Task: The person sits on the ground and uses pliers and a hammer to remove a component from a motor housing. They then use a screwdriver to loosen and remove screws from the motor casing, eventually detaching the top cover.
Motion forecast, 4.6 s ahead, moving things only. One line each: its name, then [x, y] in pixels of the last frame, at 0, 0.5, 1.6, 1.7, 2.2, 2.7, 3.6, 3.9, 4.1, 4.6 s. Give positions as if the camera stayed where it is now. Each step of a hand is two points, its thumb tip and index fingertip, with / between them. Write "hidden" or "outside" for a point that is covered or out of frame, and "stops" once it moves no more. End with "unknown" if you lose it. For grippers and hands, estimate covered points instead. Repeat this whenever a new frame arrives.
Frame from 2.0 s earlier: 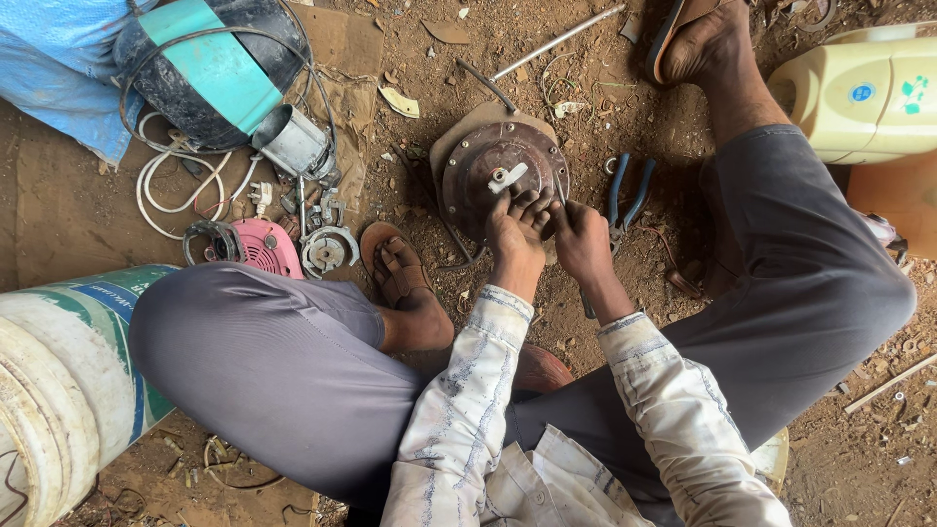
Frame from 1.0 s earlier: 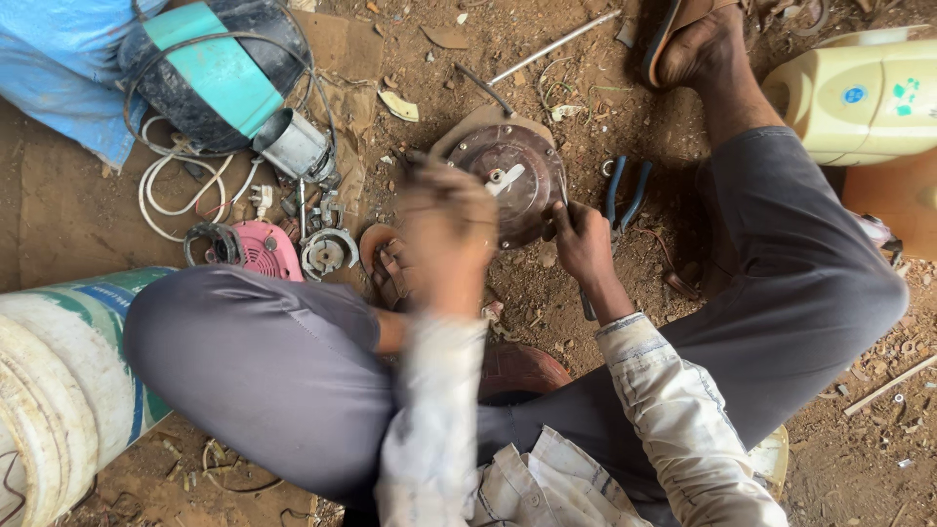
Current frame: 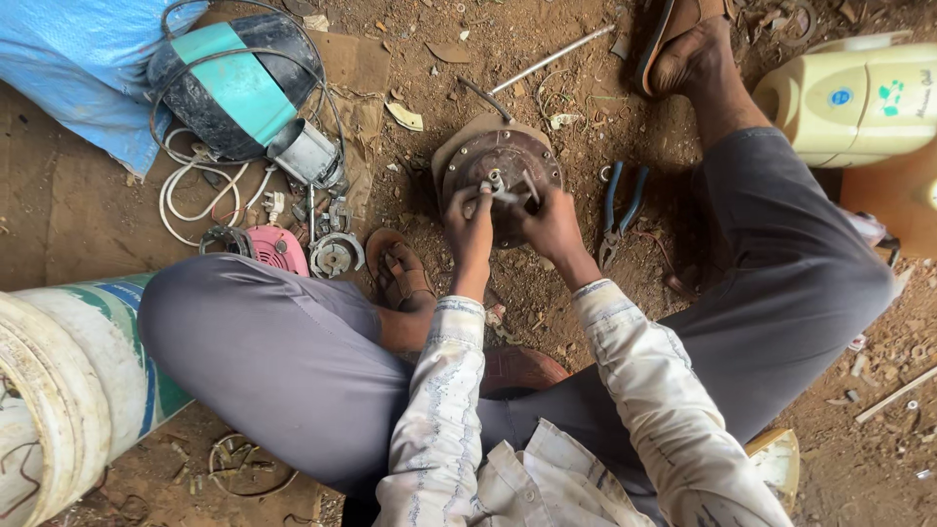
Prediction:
blue-handled pliers: [618, 215] [618, 215] [618, 215] [618, 215] [618, 215] [622, 210] [574, 234] [580, 235] [581, 229] [588, 234]
long dark-handled screwdriver: [533, 193] [543, 193] [562, 201] [574, 186] [544, 275] stops
small white plastic connector: [502, 195] [470, 165] [482, 211] [481, 215] hidden hidden [495, 218] stops
left hand: [484, 189]/[484, 191] [478, 170]/[480, 157] [491, 176]/[484, 176] [491, 180]/[483, 179] [479, 174]/[474, 173] [483, 178]/[480, 180] [484, 184]/[480, 177] stops
right hand: [516, 212]/[516, 197] [521, 201]/[530, 183] [546, 210]/[542, 220] [565, 174]/[564, 181] [561, 208]/[569, 214] [597, 237]/[644, 230] [580, 220]/[600, 211] [574, 229]/[582, 220] [569, 235]/[572, 228] [564, 244]/[564, 225]

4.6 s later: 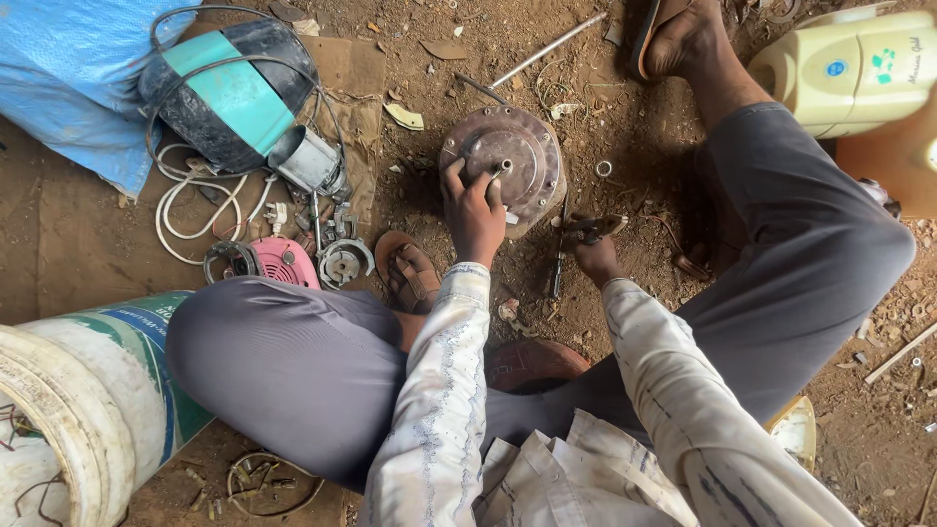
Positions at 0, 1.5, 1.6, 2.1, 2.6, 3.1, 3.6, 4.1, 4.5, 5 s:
blue-handled pliers: [591, 227] [513, 217] [510, 210] [509, 202] [509, 204] [501, 203] [513, 209] [513, 209] [507, 214] [511, 202]
small white plastic connector: [511, 218] [494, 232] [493, 233] hidden hidden hidden [491, 227] stops
left hand: [496, 185]/[491, 181] [485, 196]/[478, 191] [483, 196]/[478, 190] [485, 195]/[479, 190] [484, 195]/[478, 192] [482, 195]/[477, 192] [488, 193]/[484, 187] [490, 192]/[485, 189] [486, 192]/[482, 189] [491, 207]/[470, 189]
right hand: [568, 239]/[566, 220] [539, 240]/[540, 235] [535, 233]/[539, 230] [522, 222]/[532, 224] [517, 229]/[533, 229] [510, 217]/[533, 217] [522, 221]/[524, 222] [519, 224]/[517, 239] [517, 216]/[520, 235] [521, 226]/[532, 242]

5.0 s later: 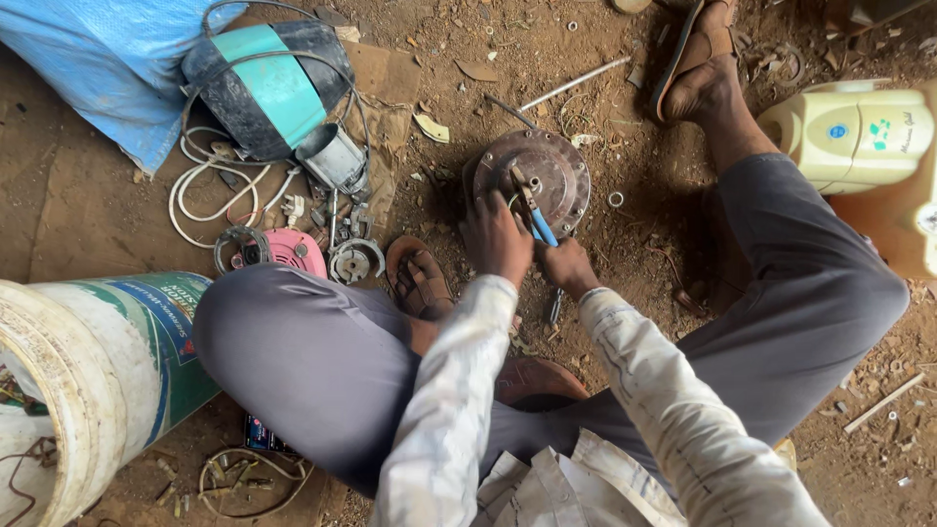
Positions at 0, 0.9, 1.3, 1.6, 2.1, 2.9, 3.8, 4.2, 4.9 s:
round brown metal motor housing: [530, 186] [523, 185] [523, 185] [523, 185] [523, 185] [523, 185] [523, 185] [523, 185] [548, 209]
blue-handled pliers: [537, 218] [536, 221] [542, 216] [537, 253] [563, 249] [568, 278] [588, 303] [595, 312] [643, 289]
small white plastic connector: [510, 238] [509, 231] [509, 231] [537, 238] [520, 251] [114, 336] [329, 281] hidden hidden
left hand: [520, 220]/[501, 200] [557, 259]/[561, 255] [580, 249]/[550, 254] [521, 226]/[469, 239] [539, 227]/[540, 234] [70, 325]/[84, 322] [293, 279]/[305, 276] [287, 225]/[287, 221] [553, 221]/[535, 157]
right hand: [539, 244]/[546, 261] [531, 246]/[544, 263] [532, 252]/[532, 258] [540, 258]/[523, 271] [563, 287]/[561, 286] [573, 293]/[558, 268] [595, 262]/[569, 269] [597, 280]/[581, 282] [610, 287]/[606, 287]

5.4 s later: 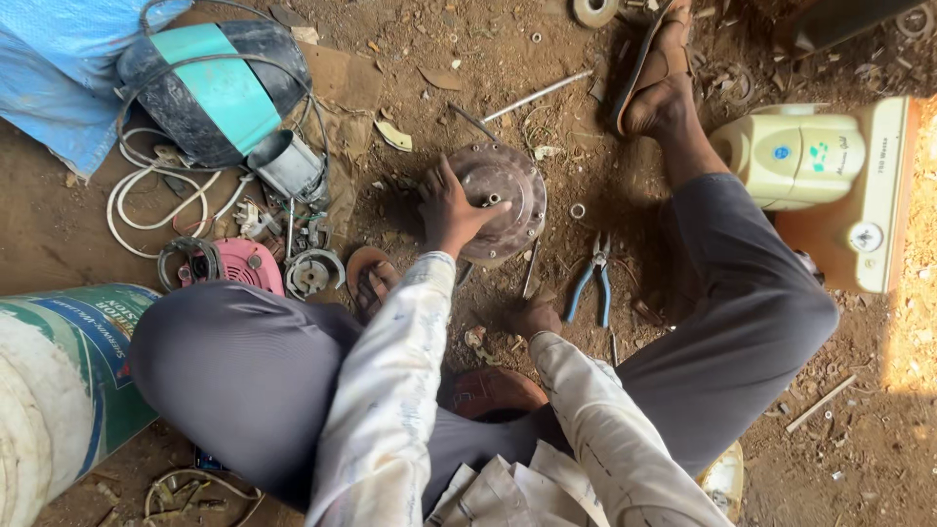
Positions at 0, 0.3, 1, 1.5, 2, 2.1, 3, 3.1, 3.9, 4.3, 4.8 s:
long dark-handled screwdriver: [529, 281] [530, 271] [588, 246] [549, 241] [551, 238] [552, 239] [508, 229] [517, 232] [528, 220] [530, 232] [530, 230]
left hand: [509, 208]/[437, 152] [508, 204]/[431, 155] [509, 204]/[433, 152] [508, 205]/[434, 152] [510, 204]/[435, 153] [509, 205]/[434, 152] [520, 226]/[496, 191] [530, 246]/[528, 208] [533, 222]/[526, 207] [535, 223]/[525, 220] [535, 223]/[525, 217]
right hand: [516, 297]/[524, 311] [516, 293]/[526, 305] [611, 249]/[628, 246] [597, 248]/[617, 243] [602, 242]/[619, 242] [603, 243]/[621, 241] [563, 206]/[582, 218] [568, 216]/[587, 233] [560, 224]/[562, 222] [559, 226]/[558, 212] [560, 229]/[569, 234]

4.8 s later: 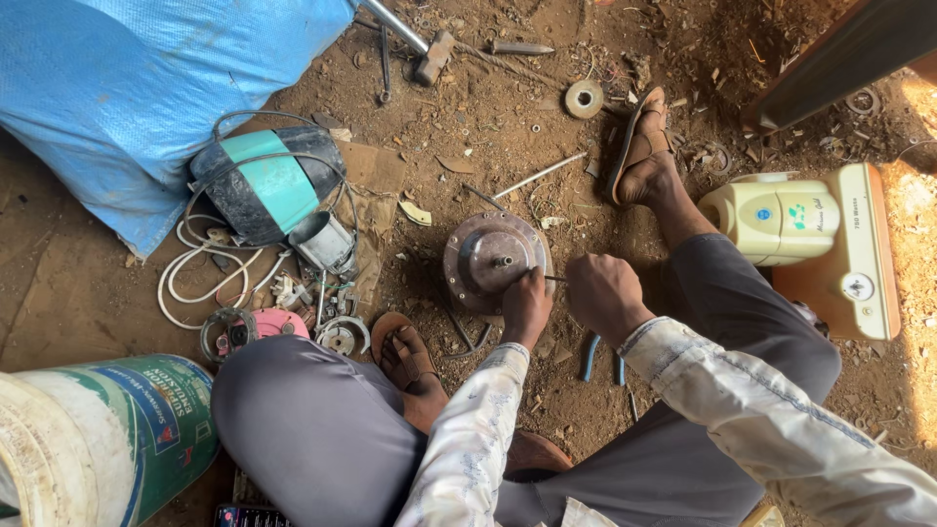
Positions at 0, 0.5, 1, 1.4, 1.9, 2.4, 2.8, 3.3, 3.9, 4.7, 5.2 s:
long dark-handled screwdriver: [564, 280] [569, 281] [588, 296] [576, 310] [577, 309] [575, 283] [549, 284] [549, 289] [552, 293] stops
left hand: [551, 282]/[541, 277] [550, 282]/[541, 279] [541, 289]/[538, 298] [541, 297]/[550, 304] [548, 293]/[553, 303] [541, 287]/[549, 297] [541, 296]/[541, 299] [540, 291]/[525, 274] [537, 293]/[526, 281] stops
right hand: [578, 285]/[586, 289] [591, 284]/[593, 281] [616, 310]/[622, 308] [590, 318]/[601, 320] [594, 313]/[612, 325] [588, 272]/[607, 294] [568, 281]/[572, 280] [567, 288]/[571, 286] [568, 296]/[580, 293] [565, 295]/[584, 286] [574, 290]/[586, 294]

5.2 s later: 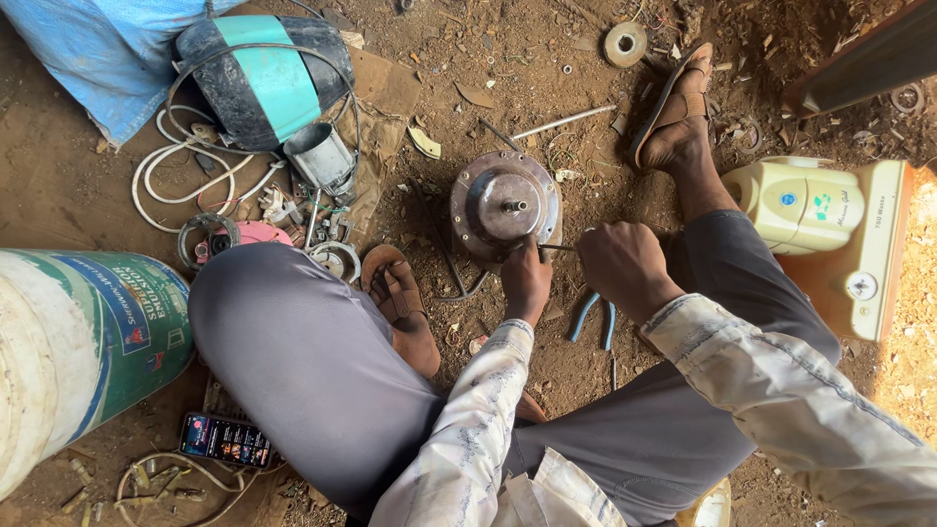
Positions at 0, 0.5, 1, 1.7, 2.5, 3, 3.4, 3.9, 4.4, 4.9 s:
long dark-handled screwdriver: [570, 247] [572, 247] [573, 245] [571, 245] [574, 248] [634, 256] [563, 263] [560, 280] [560, 279] [550, 276]
left hand: [543, 249]/[533, 242] [543, 250]/[533, 242] [540, 249]/[532, 239] [540, 248]/[533, 240] [543, 249]/[532, 239] [523, 225]/[527, 225] [495, 243]/[502, 251] [523, 263]/[536, 266] [519, 268]/[533, 271] [509, 263]/[523, 266]
right hand: [588, 248]/[599, 254] [595, 245]/[595, 230] [581, 241]/[585, 229] [585, 242]/[586, 233] [589, 252]/[584, 229] [645, 283]/[637, 291] [581, 280]/[589, 283] [577, 287]/[585, 297] [566, 282]/[584, 292] [570, 289]/[575, 289]

